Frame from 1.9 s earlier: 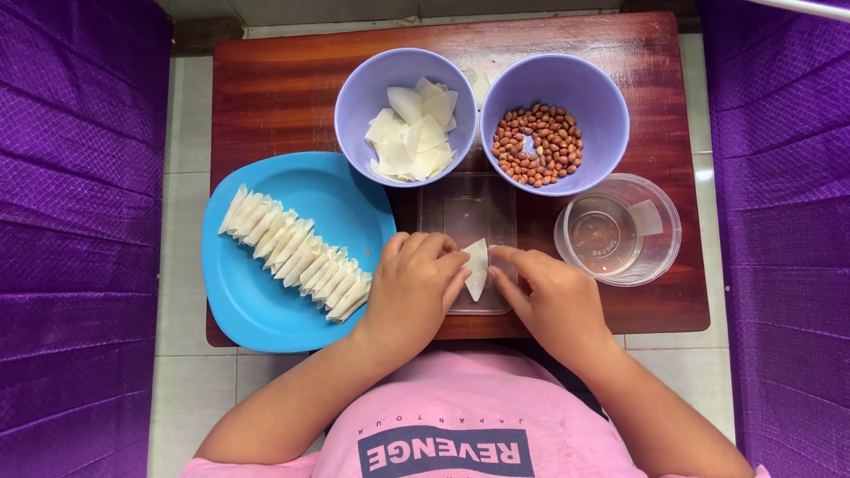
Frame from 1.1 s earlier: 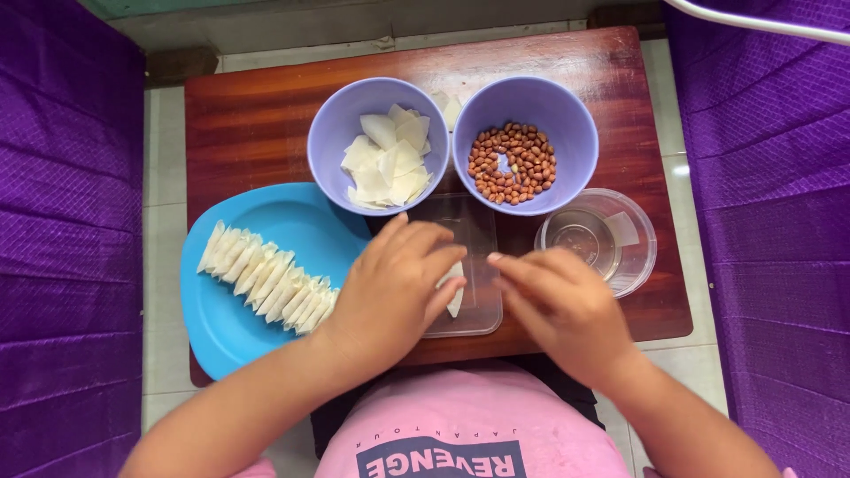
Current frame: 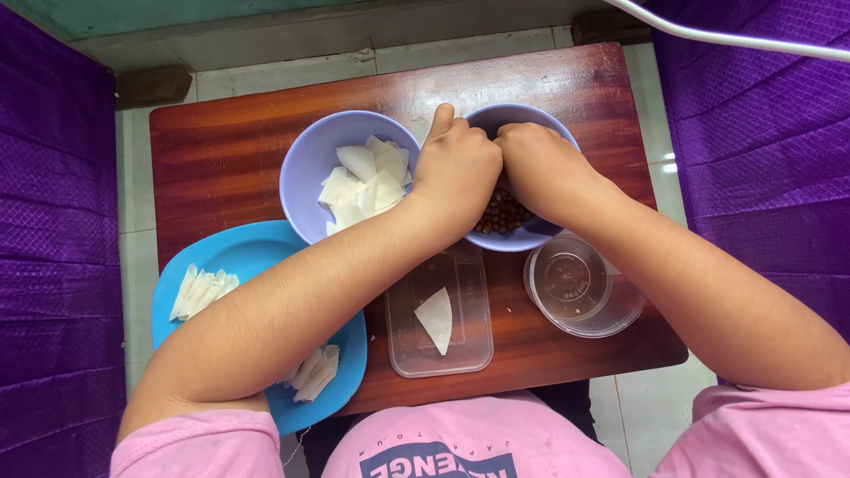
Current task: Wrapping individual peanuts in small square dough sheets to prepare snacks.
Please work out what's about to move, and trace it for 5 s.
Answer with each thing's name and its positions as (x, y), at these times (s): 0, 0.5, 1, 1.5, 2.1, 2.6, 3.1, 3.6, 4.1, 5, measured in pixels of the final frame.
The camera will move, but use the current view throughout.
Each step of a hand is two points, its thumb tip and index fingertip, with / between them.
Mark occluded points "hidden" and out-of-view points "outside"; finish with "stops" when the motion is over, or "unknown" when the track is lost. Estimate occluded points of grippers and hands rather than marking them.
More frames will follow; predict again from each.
left hand: (468, 164)/(475, 168) (466, 162)/(473, 167) (468, 162)/(473, 166) (511, 219)/(493, 221) (444, 365)/(446, 326) (440, 357)/(439, 323) (439, 357)/(439, 328) (439, 354)/(440, 344) (437, 359)/(440, 357) (437, 356)/(439, 338)
right hand: (502, 163)/(508, 163) (505, 158)/(510, 167) (511, 161)/(508, 168) (518, 204)/(533, 202) (445, 339)/(441, 334) (446, 345)/(442, 340) (455, 349)/(445, 347) (452, 349)/(445, 347) (449, 346)/(444, 342) (450, 342)/(447, 335)

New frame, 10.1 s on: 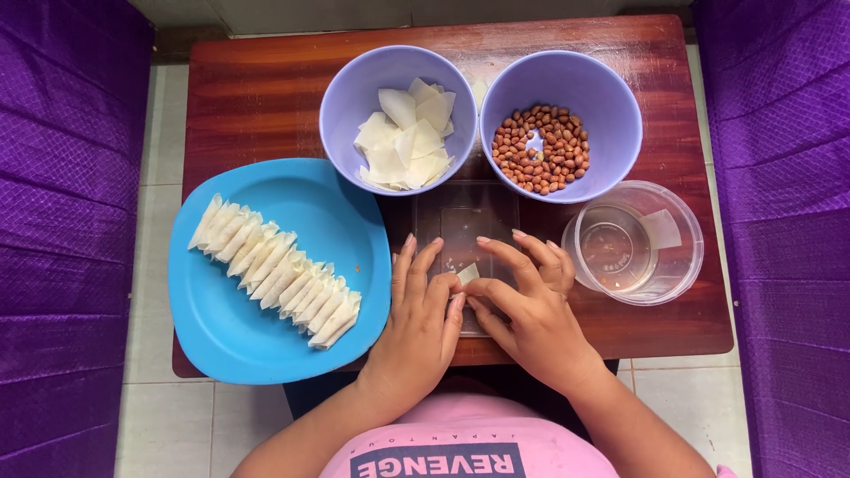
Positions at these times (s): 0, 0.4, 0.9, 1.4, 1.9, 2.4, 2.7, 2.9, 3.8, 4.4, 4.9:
right hand: (476, 295)/(471, 292) (475, 294)/(472, 289) (475, 293)/(473, 291) (474, 295)/(475, 291) (516, 311)/(513, 291) (585, 290)/(614, 285) (616, 295)/(628, 271) (500, 330)/(510, 289) (480, 318)/(463, 289) (476, 309)/(474, 285) (585, 285)/(620, 286)

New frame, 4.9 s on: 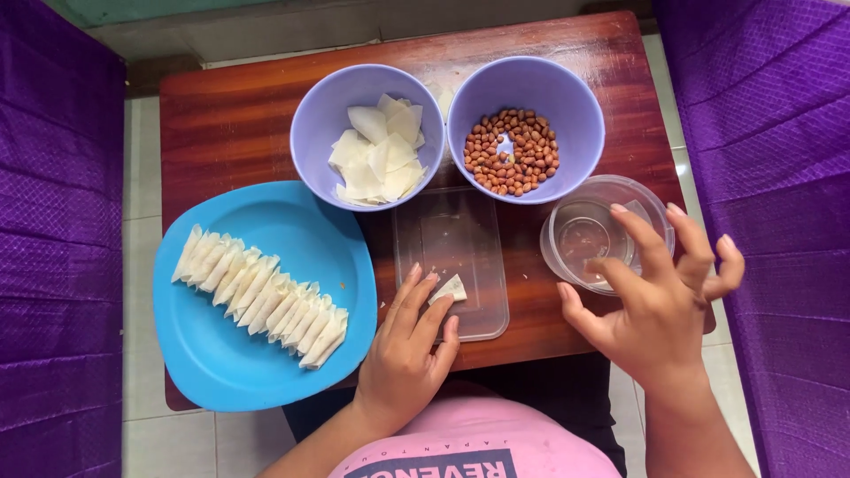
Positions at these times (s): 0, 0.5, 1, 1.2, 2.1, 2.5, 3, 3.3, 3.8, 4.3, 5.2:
triangular white dough sheet: (450, 289) (450, 292) (445, 291) (445, 291) (446, 294) (447, 291) (445, 292) (448, 299) (446, 306) (450, 300) (452, 296)
left hand: (453, 319)/(452, 297) (452, 320)/(452, 298) (451, 322)/(452, 296) (450, 321)/(450, 297) (452, 320)/(450, 297) (453, 321)/(452, 294) (449, 320)/(447, 289) (445, 315)/(447, 301) (447, 313)/(446, 297) (449, 305)/(449, 295) (452, 302)/(453, 288)
right hand: (564, 280)/(597, 278) (554, 324)/(549, 286) (480, 316)/(460, 292) (475, 318)/(451, 287) (480, 311)/(455, 283) (459, 305)/(457, 289) (453, 298)/(461, 294) (457, 307)/(462, 300) (461, 308)/(462, 304) (464, 301)/(463, 299) (467, 296)/(467, 291)

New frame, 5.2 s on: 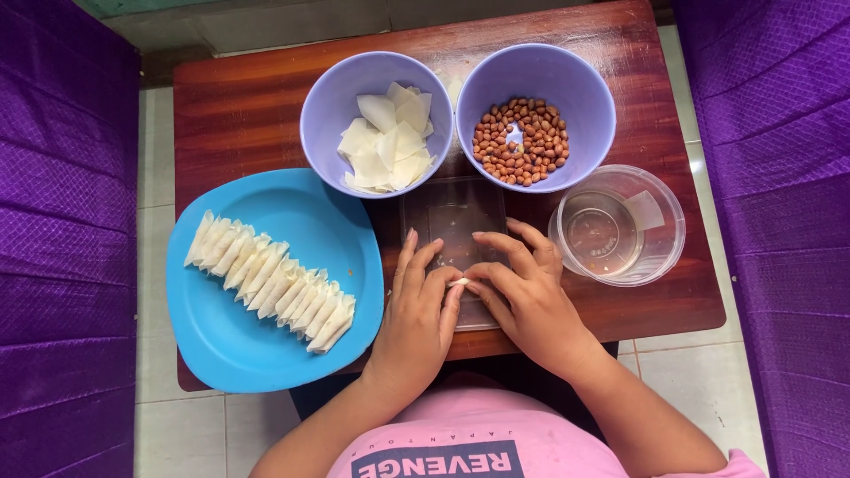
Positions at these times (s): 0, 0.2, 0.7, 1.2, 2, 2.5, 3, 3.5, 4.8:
triangular white dough sheet: (458, 283) (459, 285) (459, 288) (455, 293) (460, 306) (448, 329) (399, 351) (267, 350) hidden
left hand: (458, 289)/(459, 276) (462, 292)/(462, 280) (464, 293)/(459, 284) (467, 295)/(461, 292) (467, 311)/(467, 306) (456, 335)/(456, 328) (401, 383)/(389, 344) (263, 365)/(251, 355) (208, 286)/(193, 279)
right hand: (472, 284)/(473, 278) (476, 284)/(473, 278) (474, 290)/(467, 280) (471, 293)/(468, 282) (479, 307)/(476, 295) (476, 331)/(468, 318) (426, 347)/(411, 333) (285, 350)/(274, 340) (241, 283)/(201, 260)

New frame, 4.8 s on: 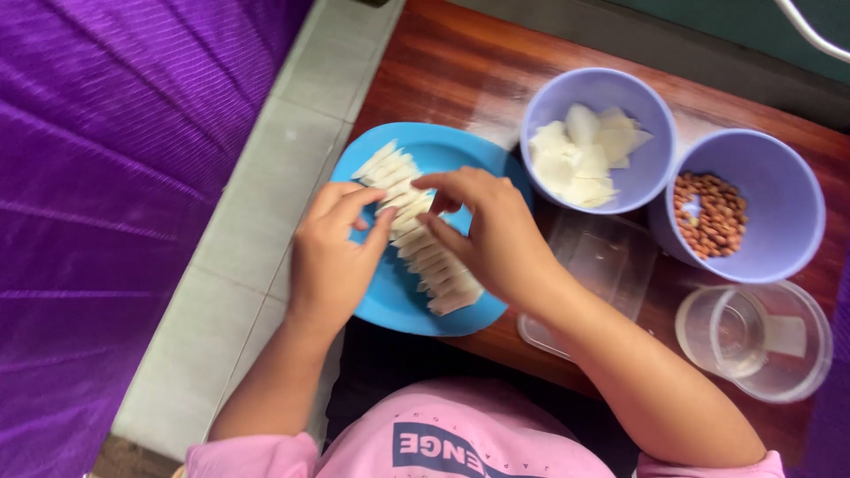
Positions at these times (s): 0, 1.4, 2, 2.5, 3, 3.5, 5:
white dough sheet: (580, 125) hidden (631, 265) (606, 353) (592, 334) (587, 351) (582, 321)
left hand: (391, 209)/(383, 197) (560, 140)/(564, 135) (638, 255)/(646, 250) (583, 348)/(609, 350) (577, 349)/(591, 350) (597, 352)/(610, 299) (578, 317)/(582, 305)
right hand: (426, 221)/(413, 186) (604, 143)/(601, 143) (663, 243)/(640, 247) (632, 359)/(626, 347) (623, 349)/(617, 346) (605, 353)/(603, 333) (600, 325)/(600, 310)

